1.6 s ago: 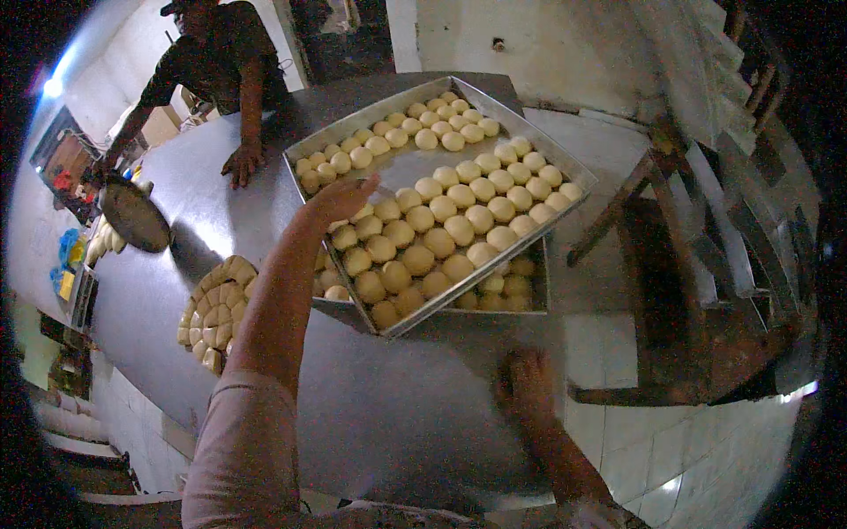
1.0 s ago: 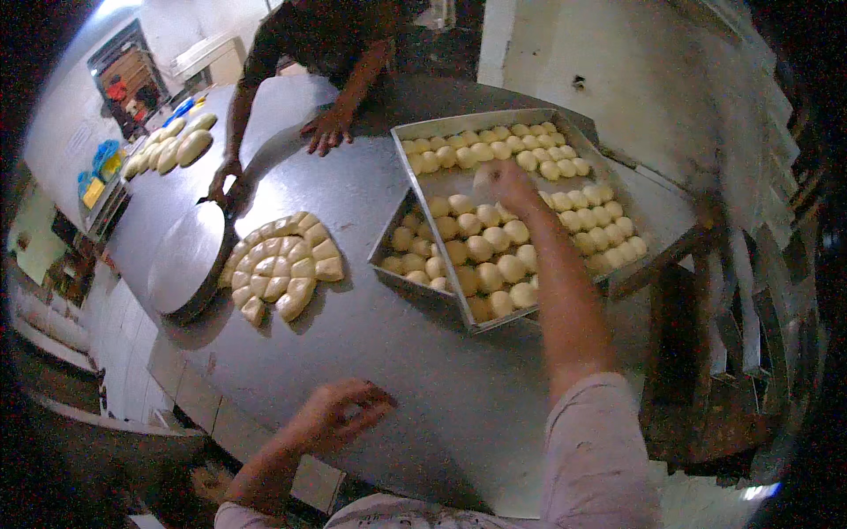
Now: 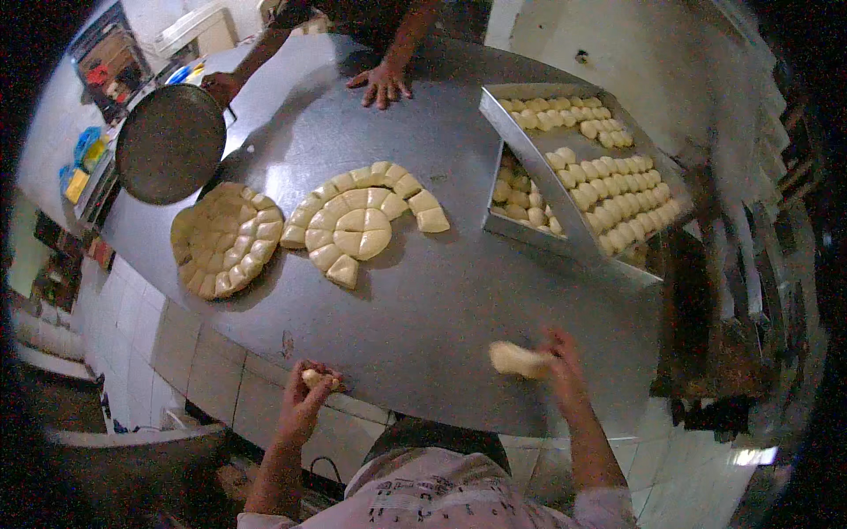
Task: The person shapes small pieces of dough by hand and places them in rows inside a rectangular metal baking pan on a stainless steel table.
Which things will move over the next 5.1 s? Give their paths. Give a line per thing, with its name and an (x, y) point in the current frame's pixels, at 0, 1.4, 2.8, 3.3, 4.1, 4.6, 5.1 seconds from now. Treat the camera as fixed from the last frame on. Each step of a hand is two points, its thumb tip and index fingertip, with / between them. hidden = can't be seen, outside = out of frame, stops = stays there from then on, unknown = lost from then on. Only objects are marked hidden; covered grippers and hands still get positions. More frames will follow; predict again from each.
small dough piece: (516, 358) (575, 339) hidden hidden hidden hidden hidden
small dough piece: (316, 380) (408, 331) hidden (617, 336) (677, 179) hidden hidden
small dough piece: hidden (448, 301) (455, 301) (411, 323) (433, 327) (497, 324) (551, 338)
small dough piece: (343, 272) (343, 272) (343, 272) (343, 272) (343, 272) (343, 272) (331, 255)
left hand: (336, 377)/(329, 370) (432, 339)/(418, 331) (474, 341)/(481, 315) (434, 329)/(431, 325) (468, 326)/(451, 322) (480, 316)/(499, 316) (350, 281)/(353, 261)
right hand: (549, 357)/(551, 336) (577, 331)/(587, 327) (567, 385)/(567, 364) (603, 330)/(614, 326) (688, 184)/(690, 171) (579, 251)/(571, 227) (568, 337)/(581, 321)

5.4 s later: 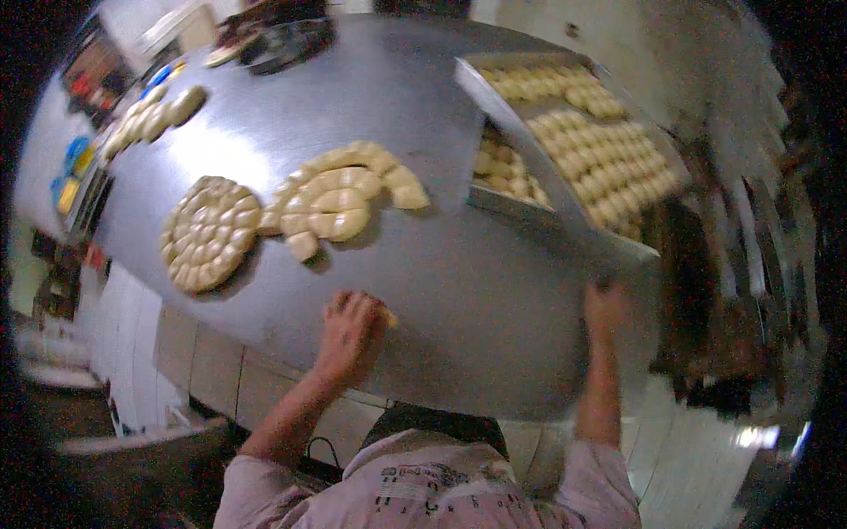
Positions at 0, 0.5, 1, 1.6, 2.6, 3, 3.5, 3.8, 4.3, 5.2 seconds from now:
small dough piece: (552, 312) (592, 318) (602, 75) hidden hidden hidden hidden hidden hidden hidden
small dough piece: (386, 317) (420, 279) (424, 298) hidden hidden (638, 278) (617, 91) hidden hidden hidden
small dough piece: (410, 197) (410, 197) (410, 197) (403, 187) (455, 286) (444, 264) (443, 292) (572, 323) (584, 346) (693, 143)
small dough piece: (401, 179) (401, 179) (401, 179) (401, 179) (401, 179) (401, 179) (401, 179) (401, 179) (420, 236) (412, 290)
left hand: (371, 317)/(370, 305) (421, 285)/(409, 275) (423, 303)/(407, 300) (426, 218)/(426, 200) (452, 298)/(439, 291) (452, 275)/(437, 265) (431, 287)/(427, 284) (505, 305)/(510, 300) (415, 240)/(412, 229) (421, 287)/(409, 291)
right hand: (583, 285)/(595, 281) (590, 317)/(596, 304) (608, 80)/(613, 77) (559, 348)/(567, 325) (571, 292)/(579, 281) (625, 288)/(624, 275) (609, 89)/(606, 85) (555, 330)/(549, 304) (573, 334)/(583, 324) (705, 147)/(704, 133)

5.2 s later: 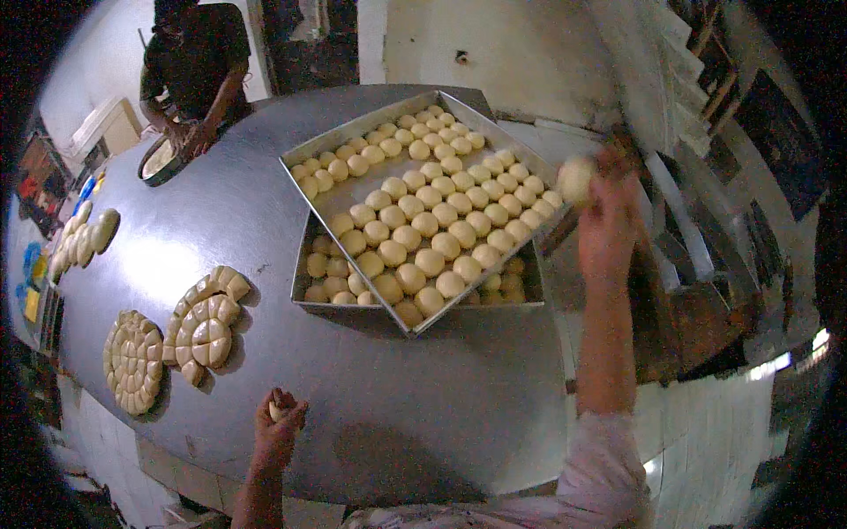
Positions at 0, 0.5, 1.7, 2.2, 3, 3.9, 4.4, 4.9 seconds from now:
small dough piece: (278, 410) (318, 400) hidden (616, 131) hidden hidden hidden hidden
small dough piece: (193, 373) (193, 373) (269, 431) (291, 390) (427, 445) (456, 411) (470, 392) (485, 149)
small dough piece: hidden hidden hidden hidden hidden (195, 338) (355, 453) (577, 344)
left hand: (296, 402)/(287, 405) (292, 407)/(302, 387) (269, 416)/(276, 412) (298, 395)/(285, 397) (288, 405)/(290, 391) (212, 355)/(210, 327) (359, 456)/(364, 427) (478, 153)/(470, 144)
right hand: (600, 178)/(601, 155) (408, 272)/(393, 257) (492, 359)/(501, 350) (614, 149)/(624, 132) (435, 446)/(430, 425) (487, 338)/(499, 336) (467, 382)/(472, 372) (582, 344)/(577, 328)

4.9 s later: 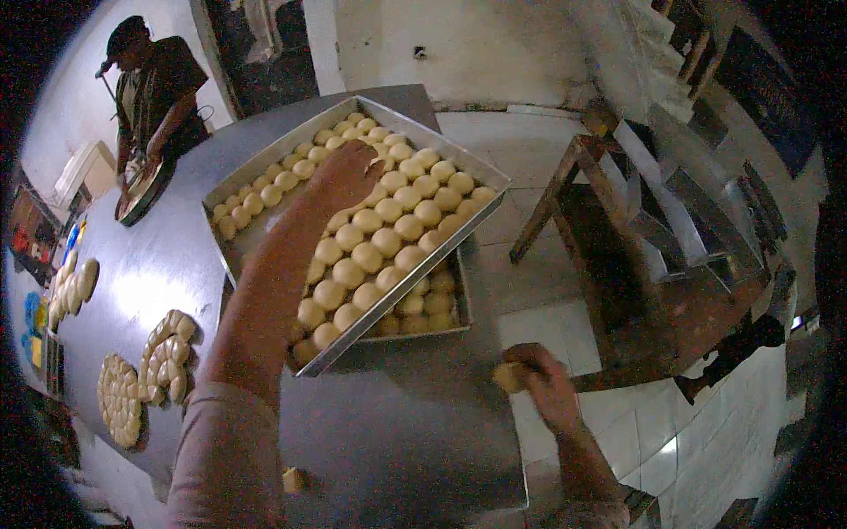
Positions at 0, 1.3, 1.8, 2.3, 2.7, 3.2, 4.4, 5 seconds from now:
small dough piece: (294, 479) (280, 480) (316, 470) (351, 458) (404, 420) (371, 295) hidden hidden
small dough piece: hidden (135, 399) (157, 391) (177, 466) (179, 450) (202, 437) hidden hidden
small dough piece: (177, 389) (177, 389) (177, 389) (177, 389) (177, 389) (177, 389) (188, 383) (247, 438)
left hand: (377, 166)/(371, 157) (218, 374)/(215, 361) (156, 378)/(151, 382) (182, 444)/(189, 442) (185, 433)/(193, 437) (216, 443)/(206, 440) (201, 393)/(186, 372) (266, 443)/(253, 435)
right hand: (516, 377)/(510, 357) (293, 484)/(272, 469) (316, 439)/(314, 416) (343, 453)/(349, 445) (382, 411)/(396, 399) (391, 287)/(388, 267) (357, 449)/(366, 430) (403, 400)/(409, 390)

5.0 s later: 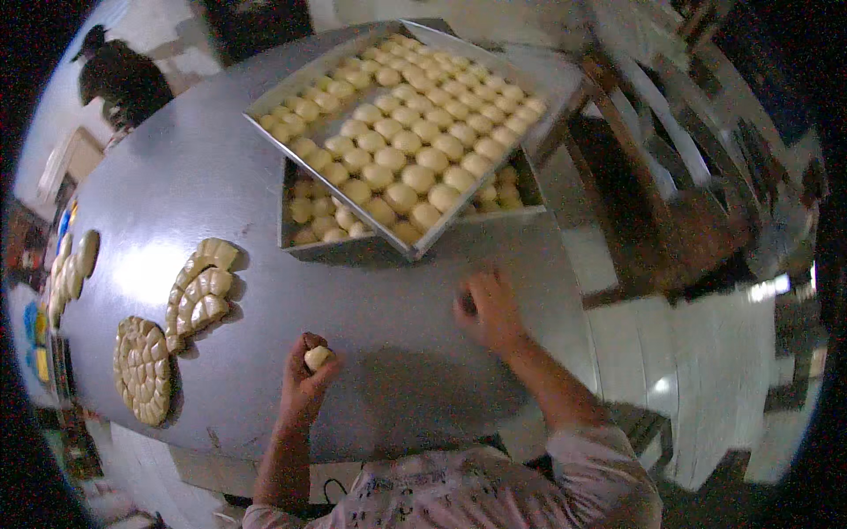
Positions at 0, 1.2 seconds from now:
small dough piece: (316, 357) (459, 352)
left hand: (337, 359)/(321, 353) (174, 331)/(169, 324)
right hand: (469, 294)/(474, 284) (457, 355)/(451, 326)

